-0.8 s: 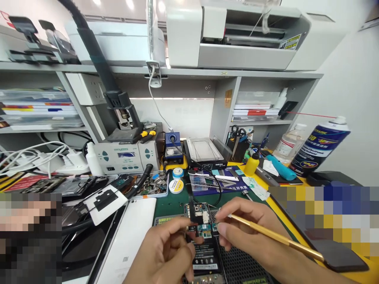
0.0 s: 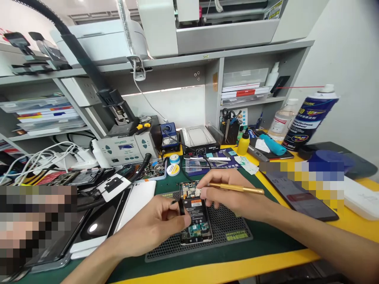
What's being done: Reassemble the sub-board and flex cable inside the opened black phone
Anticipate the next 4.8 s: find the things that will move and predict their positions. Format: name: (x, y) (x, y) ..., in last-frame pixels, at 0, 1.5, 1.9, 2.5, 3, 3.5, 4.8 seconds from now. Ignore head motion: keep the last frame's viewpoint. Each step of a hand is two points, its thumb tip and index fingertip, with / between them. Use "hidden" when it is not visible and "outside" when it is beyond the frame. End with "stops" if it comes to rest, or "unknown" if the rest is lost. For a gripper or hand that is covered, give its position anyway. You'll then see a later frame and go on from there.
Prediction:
teal sub-board with black flex cable: (194, 230) (182, 203) (176, 192) (174, 190) (181, 191) (184, 188) (148, 185)
gold-handled precision knife: (234, 188) (220, 185) (215, 176) (220, 167) (222, 173) (219, 177) hidden
left hand: (195, 220)/(176, 232) (176, 198)/(176, 200) (175, 186)/(174, 198) (170, 187)/(165, 189) (178, 187)/(184, 192) (179, 185)/(184, 193) (151, 180)/(149, 190)
right hand: (200, 193)/(199, 194) (203, 180)/(199, 175) (196, 178)/(195, 175) (206, 174)/(203, 169) (201, 177)/(200, 172) (196, 181)/(197, 180) unknown

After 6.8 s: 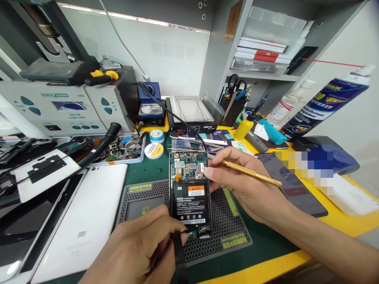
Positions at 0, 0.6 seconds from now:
gold-handled precision knife: (250, 172) (236, 166)

